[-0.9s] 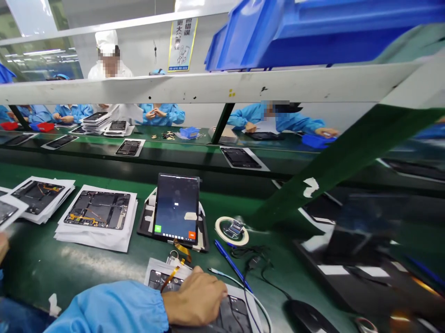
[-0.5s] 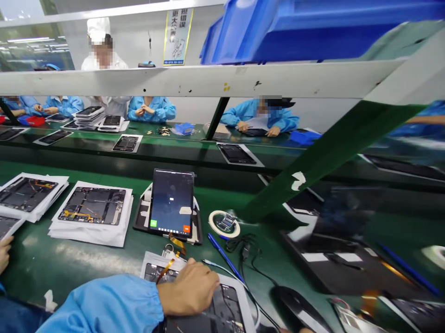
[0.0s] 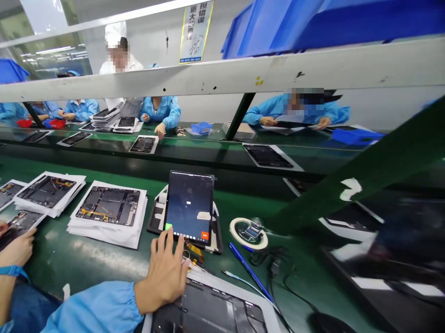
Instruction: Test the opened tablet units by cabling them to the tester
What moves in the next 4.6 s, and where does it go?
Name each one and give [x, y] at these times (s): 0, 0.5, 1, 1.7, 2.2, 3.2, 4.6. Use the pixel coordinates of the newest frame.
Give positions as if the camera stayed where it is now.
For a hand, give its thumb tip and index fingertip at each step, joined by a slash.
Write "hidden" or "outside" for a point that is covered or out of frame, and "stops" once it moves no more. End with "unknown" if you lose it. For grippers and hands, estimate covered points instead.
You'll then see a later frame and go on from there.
blue pry stick: [250, 271] [250, 271] [250, 271] [250, 271] [245, 254] [302, 313] [242, 254]
left hand: [186, 262]/[184, 237] [185, 269]/[187, 267] [171, 303]/[176, 310] [171, 299]/[173, 307] [218, 315]/[215, 307] outside/[233, 314] [215, 327]/[224, 303]

